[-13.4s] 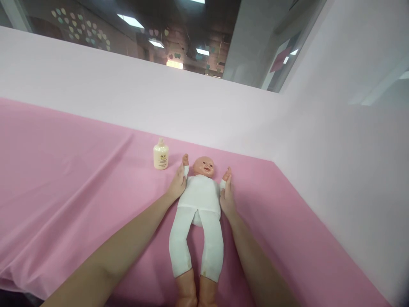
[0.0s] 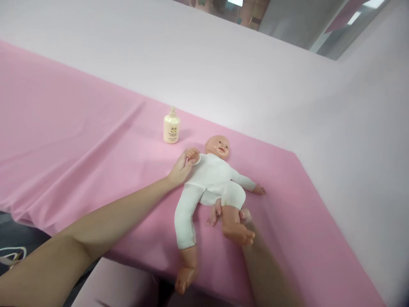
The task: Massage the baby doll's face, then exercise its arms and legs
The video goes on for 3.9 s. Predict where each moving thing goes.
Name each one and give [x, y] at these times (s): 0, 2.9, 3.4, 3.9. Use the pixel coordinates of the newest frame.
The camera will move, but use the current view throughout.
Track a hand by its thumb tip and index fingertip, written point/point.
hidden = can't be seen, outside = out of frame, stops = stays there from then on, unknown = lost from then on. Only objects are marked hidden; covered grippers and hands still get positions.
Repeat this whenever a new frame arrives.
left hand: [194, 155]/[194, 155] [189, 148]/[190, 149] unknown

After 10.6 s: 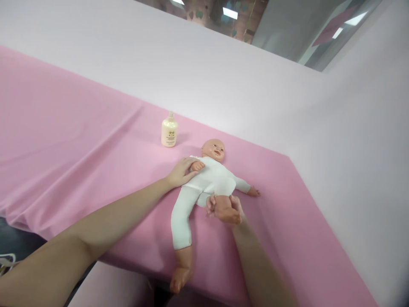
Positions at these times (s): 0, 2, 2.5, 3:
left hand: [200, 171]/[200, 163] [200, 177]/[203, 167] [193, 159]/[191, 156] [174, 143]/[176, 144]

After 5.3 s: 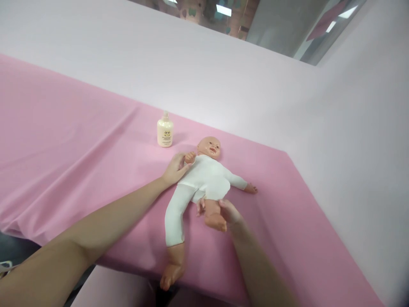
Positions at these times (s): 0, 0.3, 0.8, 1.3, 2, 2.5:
right hand: [217, 204]/[202, 211] [214, 239]/[194, 236] [216, 231]/[198, 229] unknown

